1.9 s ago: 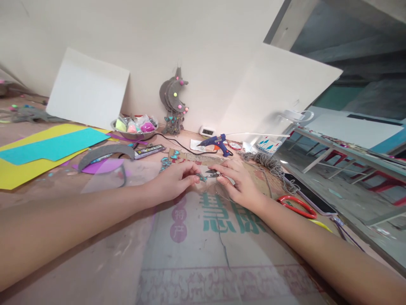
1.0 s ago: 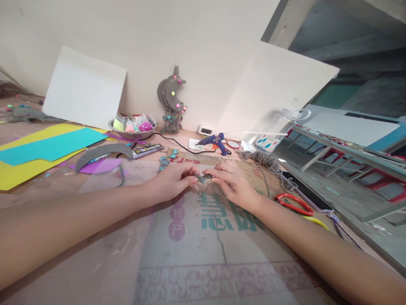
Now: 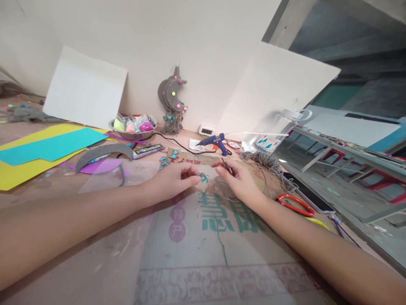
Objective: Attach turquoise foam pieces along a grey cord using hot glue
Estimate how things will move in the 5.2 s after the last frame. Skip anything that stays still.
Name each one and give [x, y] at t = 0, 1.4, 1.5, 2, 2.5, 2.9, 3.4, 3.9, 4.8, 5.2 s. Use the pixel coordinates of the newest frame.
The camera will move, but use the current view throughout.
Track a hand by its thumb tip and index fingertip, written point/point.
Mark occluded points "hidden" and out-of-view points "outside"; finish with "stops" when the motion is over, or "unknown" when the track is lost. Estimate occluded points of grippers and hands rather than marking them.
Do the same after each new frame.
small dark thread snips: [225, 166] [218, 180] [219, 180] [214, 167] [213, 167] [222, 164] [210, 172] [209, 174] [208, 177] [221, 165]
left hand: [200, 179]/[196, 184] [197, 167]/[200, 172] [200, 172]/[200, 177] [197, 175]/[197, 178] [199, 183]/[203, 183] [196, 175]/[196, 178] [196, 174]/[198, 176] [196, 175]/[197, 179] stops
right hand: [216, 168]/[212, 168] [205, 179]/[204, 183] [205, 178]/[205, 182] [216, 170]/[210, 164] [215, 170]/[210, 165] [219, 169]/[213, 164] [215, 175]/[209, 171] [214, 178]/[208, 172] [212, 180]/[208, 175] [218, 170]/[214, 165]

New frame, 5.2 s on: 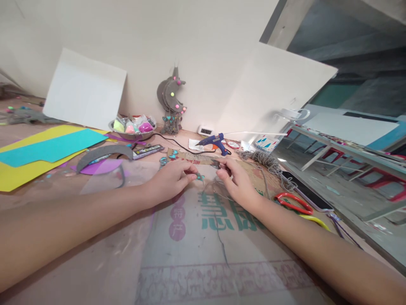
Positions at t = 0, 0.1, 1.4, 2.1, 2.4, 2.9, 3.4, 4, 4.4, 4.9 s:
small dark thread snips: [221, 165] [223, 168] [220, 179] [220, 179] [221, 178] [219, 180] [208, 175] [206, 176] [207, 176] [211, 171]
left hand: [195, 175]/[196, 179] [195, 175]/[196, 179] [199, 177]/[197, 184] [198, 181]/[195, 187] [196, 180]/[193, 185] [198, 177]/[197, 181] [195, 178]/[191, 183] stops
right hand: [217, 170]/[214, 165] [215, 172]/[212, 166] [209, 182]/[206, 181] [209, 178]/[207, 180] [208, 177]/[205, 179] [207, 180]/[205, 181] [213, 178]/[206, 161] [210, 181]/[205, 171] [211, 180]/[205, 172] [211, 177]/[207, 167]

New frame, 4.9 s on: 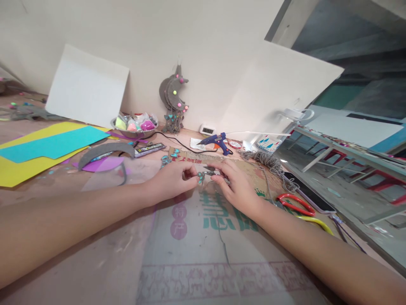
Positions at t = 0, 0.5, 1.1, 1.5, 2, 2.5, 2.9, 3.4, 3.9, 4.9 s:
small dark thread snips: [213, 170] [209, 177] [209, 177] [210, 177] [215, 175] [220, 180] [219, 168] [211, 171] [211, 172] [222, 171]
left hand: [196, 180]/[193, 184] [195, 181]/[192, 185] [197, 182]/[193, 186] [198, 182]/[193, 187] [197, 183]/[195, 187] [202, 179]/[202, 181] [199, 176]/[200, 177] [195, 172]/[199, 173] [194, 172]/[199, 173] [200, 176]/[200, 173]
right hand: [213, 176]/[209, 166] [210, 182]/[207, 174] [210, 181]/[207, 175] [211, 181]/[207, 175] [211, 181]/[208, 170] [217, 185]/[208, 182] [218, 173]/[213, 164] [214, 176]/[209, 169] [213, 177]/[208, 170] [213, 175]/[211, 168]

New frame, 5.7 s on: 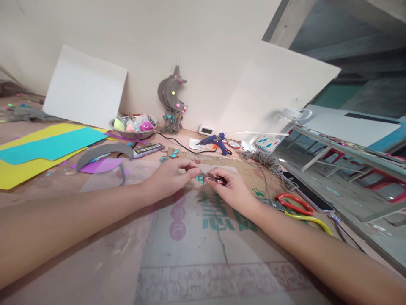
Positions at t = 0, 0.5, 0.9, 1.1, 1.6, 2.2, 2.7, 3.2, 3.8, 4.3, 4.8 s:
small dark thread snips: [218, 180] [220, 178] [219, 178] [218, 178] [219, 179] [220, 178] [218, 178] [218, 178] [213, 186] [221, 166] [212, 171]
left hand: [200, 171]/[201, 175] [198, 172]/[197, 182] [198, 177]/[196, 182] [198, 177]/[197, 183] [199, 175]/[200, 179] [198, 180]/[198, 182] [198, 176]/[197, 178] stops
right hand: [206, 180]/[207, 183] [208, 177]/[208, 181] [207, 178]/[208, 182] [207, 179]/[207, 182] [208, 179]/[208, 182] [208, 177]/[207, 182] [207, 178]/[205, 179] [208, 178]/[207, 181] [214, 190]/[202, 186] [223, 170]/[217, 162] [214, 176]/[212, 168]

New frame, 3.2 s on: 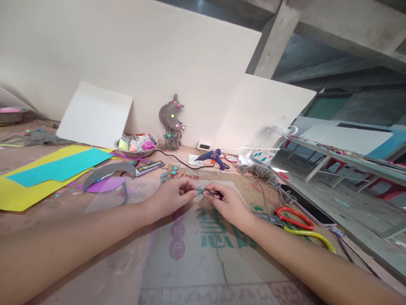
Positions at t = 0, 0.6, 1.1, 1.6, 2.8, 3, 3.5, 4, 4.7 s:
small dark thread snips: [214, 194] [211, 201] [216, 182] [209, 187] [209, 184] [213, 180] [213, 181] [219, 172] [207, 185]
right hand: [205, 194]/[204, 197] [212, 206]/[200, 202] [218, 186]/[212, 178] [210, 192]/[209, 184] [212, 190]/[209, 182] [216, 184]/[212, 179] [215, 184]/[212, 184] [222, 177]/[216, 172] [210, 188]/[207, 186]

